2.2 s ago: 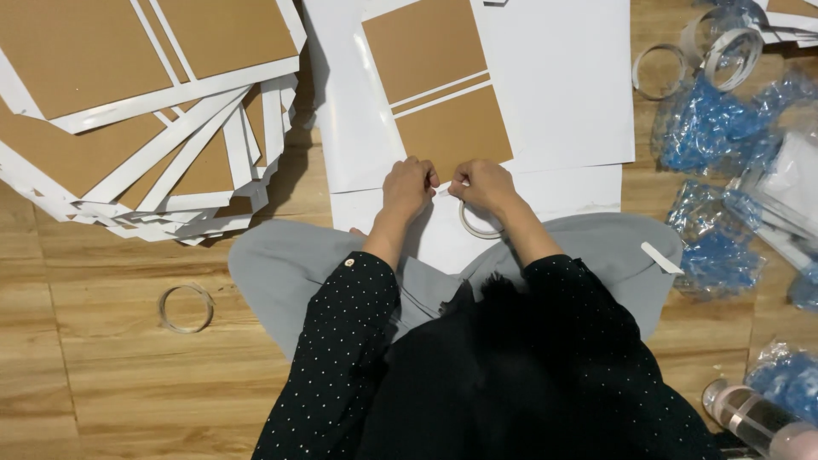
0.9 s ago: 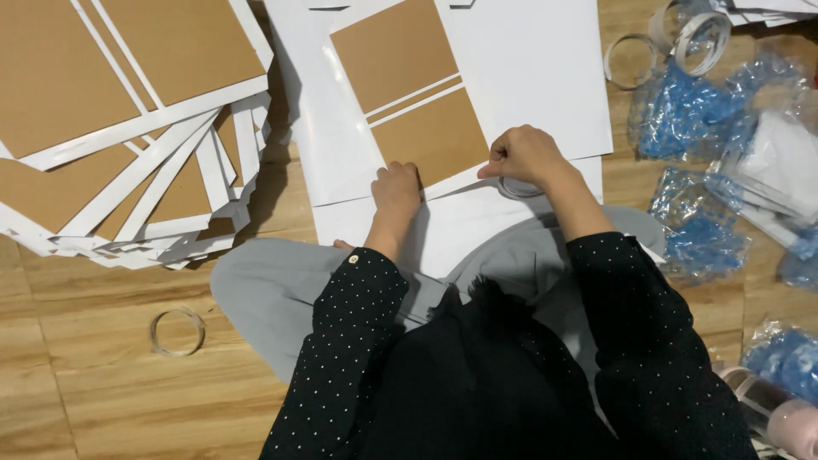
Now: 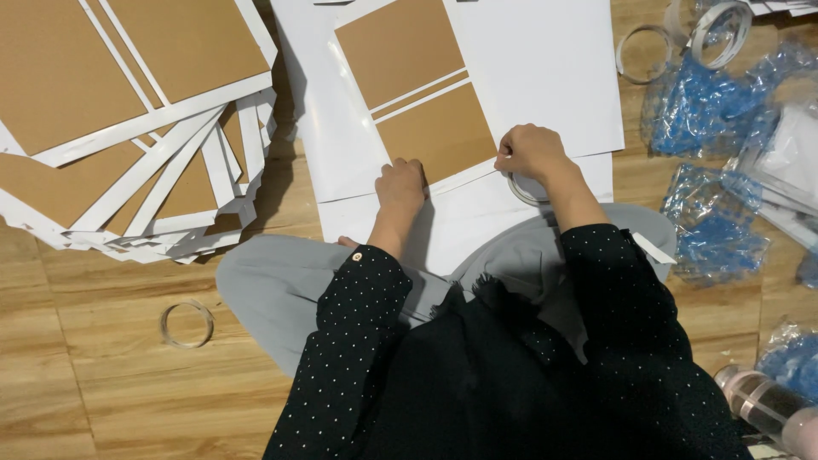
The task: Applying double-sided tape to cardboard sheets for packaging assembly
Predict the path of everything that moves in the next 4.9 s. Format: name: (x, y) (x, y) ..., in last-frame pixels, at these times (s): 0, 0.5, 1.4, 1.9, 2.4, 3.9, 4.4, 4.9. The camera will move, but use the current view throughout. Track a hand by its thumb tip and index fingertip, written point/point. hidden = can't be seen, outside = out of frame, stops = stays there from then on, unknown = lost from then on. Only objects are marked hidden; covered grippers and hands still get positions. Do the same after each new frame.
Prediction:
brown cardboard sheet with white flaps: (419, 95) (417, 93) (416, 89) (413, 94) (416, 84) (144, 38) stops
white double-sided tape roll: (530, 184) (536, 182) (536, 183) (516, 208) (519, 210) stops
left hand: (409, 188)/(415, 172) (447, 181)/(450, 170) (482, 215)/(489, 171) (363, 111)/(319, 95) (390, 109)/(368, 86) (254, 161)/(180, 127) (252, 163)/(179, 128) (253, 165)/(186, 129)
right hand: (503, 165)/(505, 161) (504, 160)/(505, 160) (510, 111)/(549, 87) (470, 177)/(487, 136) (479, 181)/(491, 135) (499, 183)/(505, 164) (500, 186)/(506, 168) (492, 189)/(502, 172)

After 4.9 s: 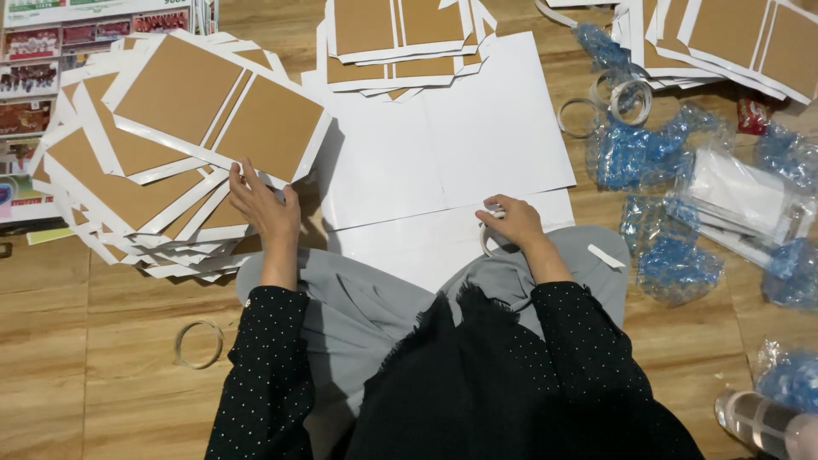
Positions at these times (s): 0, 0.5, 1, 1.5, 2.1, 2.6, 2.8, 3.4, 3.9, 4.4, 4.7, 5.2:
brown cardboard sheet with white flaps: (397, 26) (397, 26) (397, 26) (397, 26) outside (400, 5) (401, 2) (447, 99) (432, 167) stops
white double-sided tape roll: (500, 238) (498, 237) (497, 237) (498, 231) (494, 209) (496, 207) (495, 209) (497, 205) (514, 225) (504, 231) stops
left hand: (287, 192)/(244, 160) (288, 192)/(246, 160) (322, 192)/(317, 162) (367, 135)/(372, 120) (412, 57)/(410, 32) (406, 62)/(407, 47) (405, 50)/(405, 50) (455, 149)/(455, 145) (435, 236)/(446, 222) (433, 238)/(448, 223) stops
right hand: (476, 214)/(484, 204) (477, 215)/(485, 205) (470, 216)/(484, 203) (479, 189)/(496, 178) (479, 170)/(487, 166) (480, 171)/(486, 170) (479, 173)/(486, 173) (500, 165)/(517, 151) (531, 191)/(545, 174) (502, 197)/(503, 189) stops

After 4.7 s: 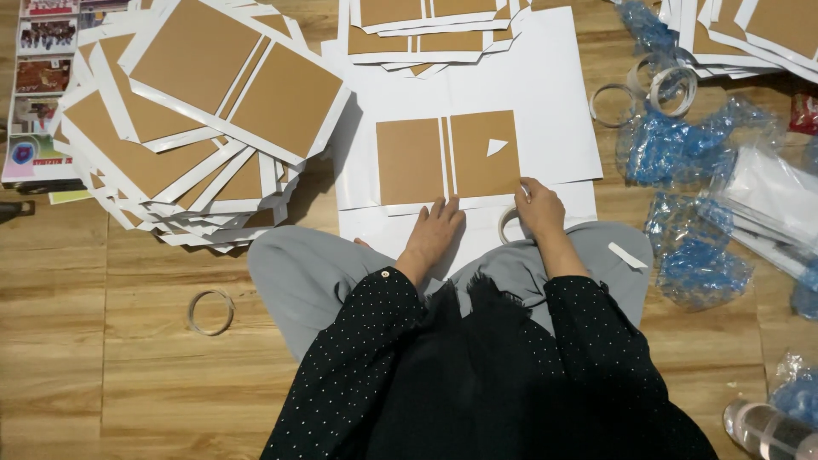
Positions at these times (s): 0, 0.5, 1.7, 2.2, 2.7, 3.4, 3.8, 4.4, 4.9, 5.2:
brown cardboard sheet with white flaps: (447, 157) (448, 158) (469, 143) (471, 137) stops
white double-sided tape roll: (519, 226) (520, 226) (528, 205) (453, 227) (452, 218) (461, 223) (467, 218) (456, 214) stops
left hand: (443, 228)/(460, 215) (443, 233)/(461, 217) (411, 184)/(407, 167) (411, 190)/(416, 185) (434, 195)/(429, 192) (428, 197)/(427, 198) (407, 181)/(410, 174) (412, 192)/(416, 181) stops
right hand: (519, 190)/(521, 181) (520, 191)/(524, 182) (523, 171)/(536, 156) (441, 199)/(442, 200) (441, 195)/(443, 193) (446, 202)/(448, 199) (451, 190)/(451, 189) (435, 189)/(438, 188) stops

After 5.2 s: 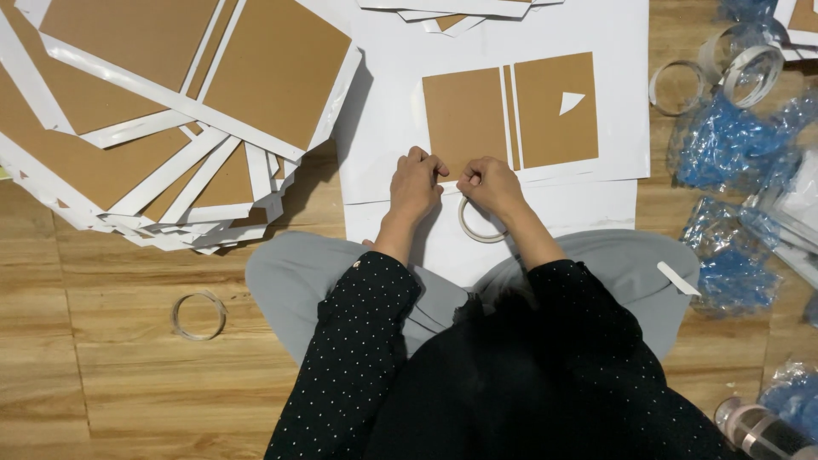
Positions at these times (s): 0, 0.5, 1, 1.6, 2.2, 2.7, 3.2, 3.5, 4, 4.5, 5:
brown cardboard sheet with white flaps: (511, 118) (509, 118) (506, 119) (509, 117) (505, 118) (507, 118) (507, 117) (506, 118) (505, 117) (507, 114) (484, 103)
white double-sided tape roll: (483, 217) (482, 218) (482, 218) (597, 196) (617, 197) (613, 198) (617, 196) (614, 195) (598, 203) (590, 203) (562, 210)
left hand: (438, 191)/(442, 177) (442, 189)/(441, 175) (438, 190)/(433, 161) (435, 187)/(435, 156) (438, 190)/(432, 156) (440, 191)/(433, 155) (438, 188)/(435, 155) (436, 188)/(434, 156) (543, 221)/(545, 177) (451, 220)/(426, 184) (525, 224)/(533, 173)
right hand: (462, 185)/(464, 184) (460, 184)/(464, 185) (462, 189)/(467, 185) (561, 176)/(570, 171) (591, 170)/(600, 169) (599, 162)/(599, 165) (603, 163)/(602, 166) (601, 164)/(600, 165) (593, 165)/(594, 165) (594, 164)/(593, 163) (554, 176)/(552, 176)

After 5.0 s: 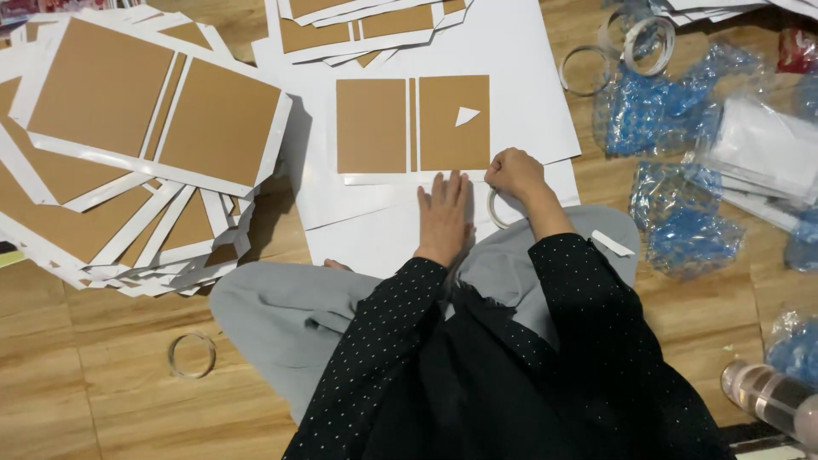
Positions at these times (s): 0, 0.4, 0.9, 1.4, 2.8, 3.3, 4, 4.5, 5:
brown cardboard sheet with white flaps: (413, 125) (412, 125) (408, 129) (417, 131) (412, 129) (410, 134) (384, 85) (392, 115) (382, 111)
white double-sided tape roll: (509, 207) (511, 207) (594, 290) (712, 409) (468, 227) (475, 217) (471, 237) (474, 228) (474, 214)
left hand: (471, 225)/(465, 177) (468, 212)/(480, 179) (469, 219)/(474, 185) (478, 220)/(486, 180) (367, 184)/(325, 173) (368, 173)/(356, 168) (321, 82)/(265, 47) (393, 217)/(391, 199) (398, 213)/(397, 195)
right hand: (493, 177)/(493, 177) (491, 182)/(494, 180) (498, 167)/(493, 163) (723, 343)/(757, 352) (446, 197)/(464, 162) (453, 197)/(462, 169) (452, 208)/(454, 195) (470, 188)/(467, 195) (455, 188)/(456, 185)

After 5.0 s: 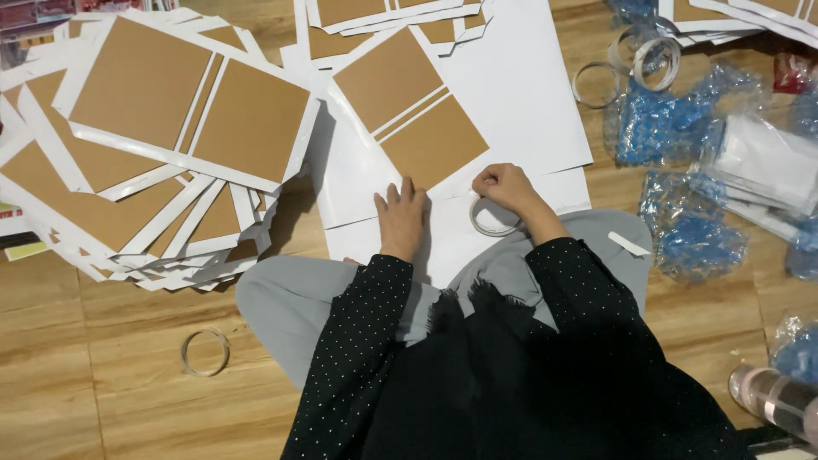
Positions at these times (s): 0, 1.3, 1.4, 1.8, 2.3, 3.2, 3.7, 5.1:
white double-sided tape roll: (495, 213) (454, 217) (454, 217) (456, 217) (477, 204) (517, 180) (516, 181) (501, 189)
left hand: (420, 211)/(420, 193) (414, 201)/(409, 191) (414, 201)/(409, 192) (416, 203)/(409, 192) (420, 191)/(406, 185) (408, 199)/(408, 182) (409, 201)/(408, 182) (440, 218)/(442, 192)
right hand: (477, 188)/(477, 186) (428, 192)/(431, 193) (429, 192)/(432, 193) (431, 196)/(431, 193) (433, 199)/(431, 194) (483, 168)/(493, 163) (487, 164)/(493, 164) (484, 164)/(489, 156)

